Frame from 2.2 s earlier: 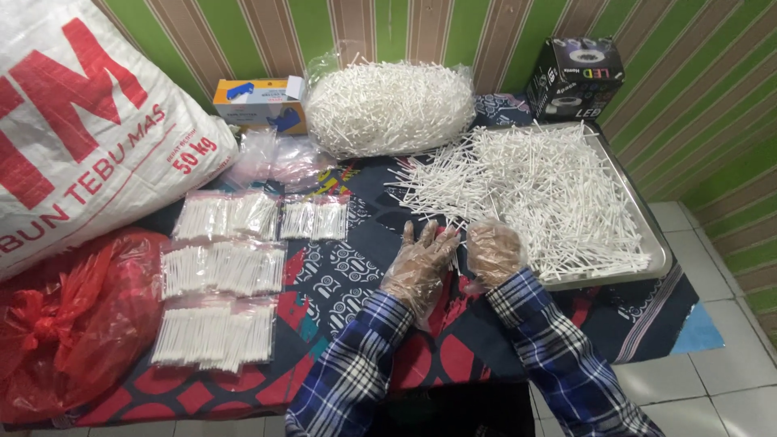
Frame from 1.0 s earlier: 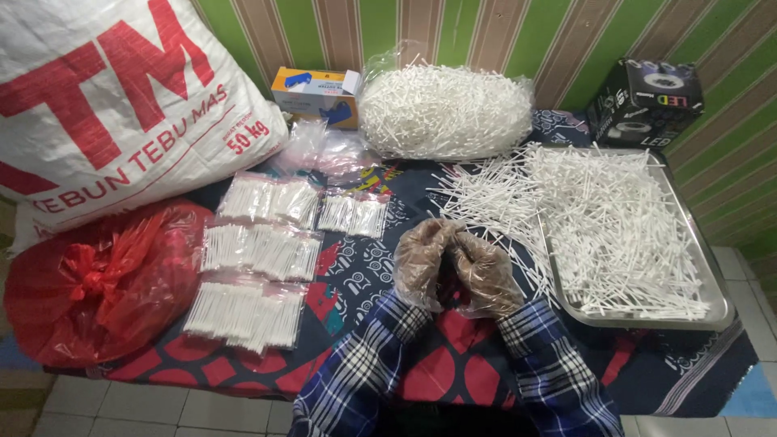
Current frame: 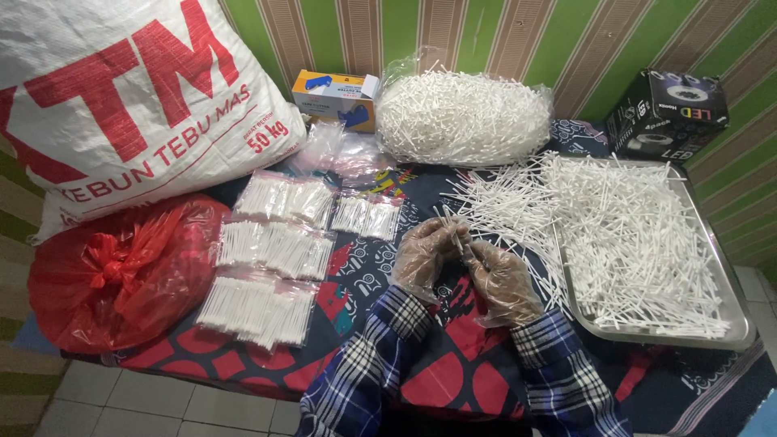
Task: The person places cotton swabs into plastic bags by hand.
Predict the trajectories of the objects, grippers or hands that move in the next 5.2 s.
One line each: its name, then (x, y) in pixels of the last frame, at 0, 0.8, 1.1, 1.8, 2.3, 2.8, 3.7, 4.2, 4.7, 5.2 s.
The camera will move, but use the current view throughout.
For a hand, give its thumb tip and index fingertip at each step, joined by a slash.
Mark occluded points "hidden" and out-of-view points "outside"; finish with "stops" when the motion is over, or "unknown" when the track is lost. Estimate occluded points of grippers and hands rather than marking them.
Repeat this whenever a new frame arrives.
bundle of white cotton swabs: (458, 239) (473, 251) (474, 253) (473, 255) (470, 253) (443, 228) (484, 250) (472, 235) (466, 238) (470, 245)
left hand: (457, 225)/(453, 225) (487, 245)/(490, 240) (485, 254)/(488, 250) (477, 242)/(480, 243) (468, 237)/(470, 236) (444, 218)/(444, 217) (495, 246)/(495, 238) (478, 232)/(476, 219) (471, 260)/(477, 235) (475, 237)/(477, 231)
right hand: (466, 254)/(463, 246) (474, 242)/(476, 228) (476, 236)/(475, 227) (490, 232)/(494, 230) (487, 230)/(495, 226) (474, 254)/(476, 250) (505, 232)/(501, 223) (495, 251)/(488, 242) (478, 244)/(491, 248) (481, 253)/(485, 246)

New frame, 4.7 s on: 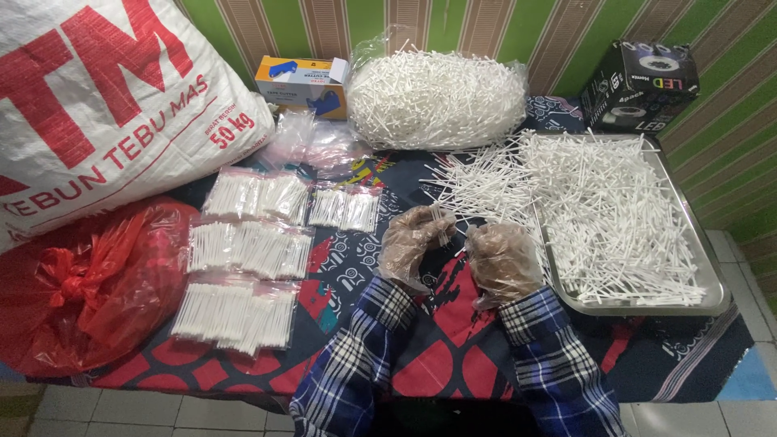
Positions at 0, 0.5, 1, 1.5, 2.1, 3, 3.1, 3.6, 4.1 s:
bundle of white cotton swabs: (438, 221) (444, 227) (449, 225) (455, 233) (436, 267) (395, 308) stops
left hand: (444, 243)/(450, 217) (449, 219)/(450, 213) (456, 227)/(456, 219) (478, 240)/(476, 232) (443, 283)/(446, 255) (381, 310)/(384, 301) (383, 312)/(385, 302) (391, 323)/(389, 317) (390, 324)/(388, 319)
right hand: (453, 226)/(466, 229) (456, 235)/(460, 227) (459, 227)/(460, 221) (459, 232)/(461, 217) (438, 278)/(433, 263) (404, 314)/(410, 289) (394, 325)/(406, 282) (393, 336)/(401, 282) (394, 337)/(402, 281)

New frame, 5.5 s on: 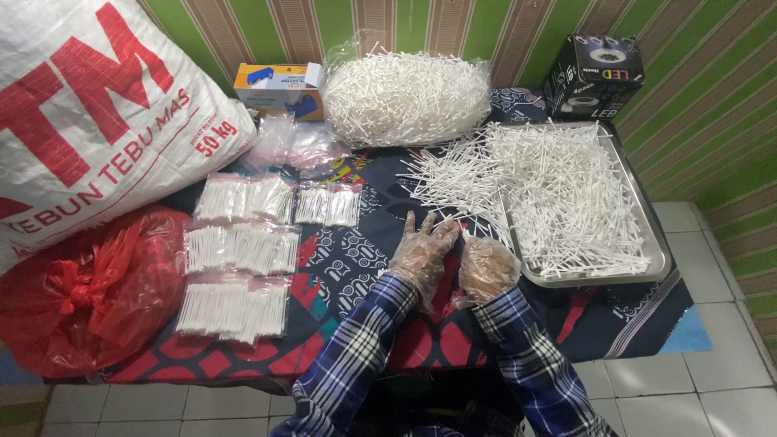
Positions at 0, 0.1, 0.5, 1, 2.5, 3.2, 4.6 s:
small bunch of white cotton swabs: hidden hidden hidden (450, 243) (420, 248) (412, 243) (428, 285)
left hand: (445, 265)/(463, 233) (445, 260)/(460, 231) (440, 257)/(461, 231) (467, 240)/(463, 235) (431, 247)/(432, 236) (423, 240)/(424, 235) (443, 288)/(450, 285)
right hand: (459, 238)/(460, 244) (462, 241)/(464, 247) (481, 248)/(482, 254) (451, 242)/(445, 237) (470, 250)/(470, 252) (474, 240)/(473, 235) (425, 285)/(424, 268)

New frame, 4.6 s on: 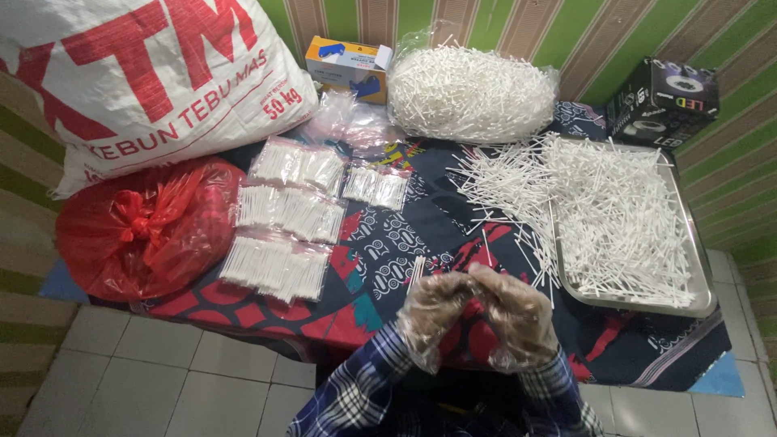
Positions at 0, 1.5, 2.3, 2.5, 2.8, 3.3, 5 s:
left hand: (484, 287)/(491, 286) (414, 305)/(412, 277) (399, 307)/(410, 284) (401, 305)/(409, 289) (407, 305)/(410, 280) (455, 272)/(460, 265) (460, 187)/(481, 182)
right hand: (465, 281)/(468, 265) (420, 260)/(421, 263) (423, 295)/(425, 268) (423, 293)/(423, 266) (425, 294)/(430, 268) (525, 225)/(515, 212) (528, 193)/(529, 198)

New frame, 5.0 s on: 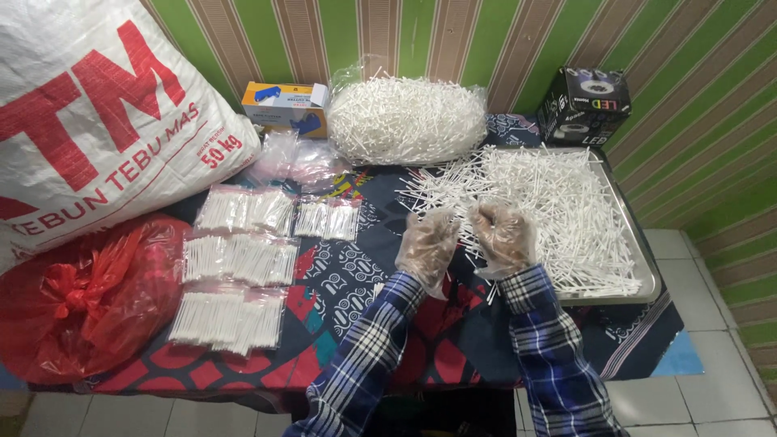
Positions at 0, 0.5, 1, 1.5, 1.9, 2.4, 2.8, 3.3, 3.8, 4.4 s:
small bunch of white cotton swabs: (454, 222) (464, 227) (454, 230) (453, 225) (453, 221) (453, 221) (431, 219) (434, 231) (442, 234) (446, 243)
left hand: (411, 211)/(429, 203) (466, 214)/(465, 209) (458, 216)/(458, 213) (460, 219)/(458, 214) (460, 215)/(460, 208) (456, 214)/(455, 207) (435, 211)/(435, 205) (439, 220)/(437, 215) (450, 227)/(450, 222) (456, 242)/(456, 234)
right hand: (471, 210)/(474, 213) (463, 219)/(469, 217) (461, 233)/(465, 232) (457, 221)/(460, 213) (452, 216)/(457, 211) (457, 219)/(459, 218) (449, 265)/(451, 257) (459, 231)/(462, 228) (454, 243)/(458, 232) (454, 226)/(448, 202)

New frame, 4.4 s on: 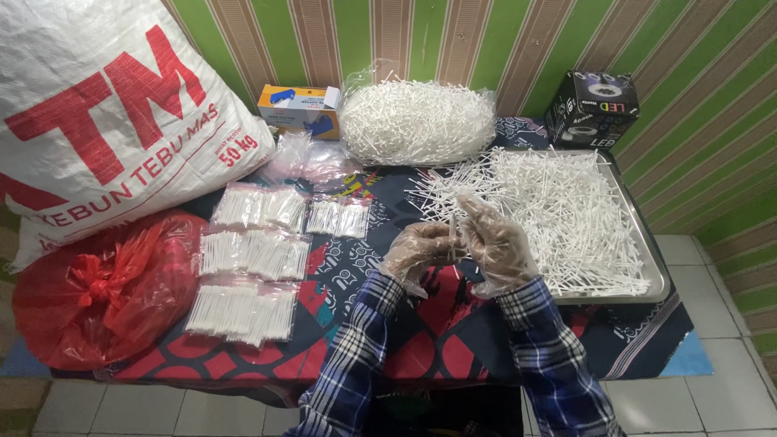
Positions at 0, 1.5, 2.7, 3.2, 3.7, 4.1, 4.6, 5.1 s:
small bunch of white cotton swabs: (453, 240) (439, 242) (440, 243) (422, 252) (409, 272) hidden hidden hidden
left hand: (463, 239)/(462, 232) (451, 241)/(452, 233) (460, 250)/(460, 238) (434, 263)/(434, 243) (420, 282)/(420, 255) (381, 290)/(379, 275) (386, 292)/(381, 283) (372, 293)/(375, 284)
right hand: (461, 223)/(455, 199) (449, 233)/(449, 206) (439, 237)/(440, 225) (429, 268)/(424, 246) (420, 273)/(415, 267) (397, 303)/(392, 297) (397, 320)/(396, 310) (402, 317)/(405, 290)

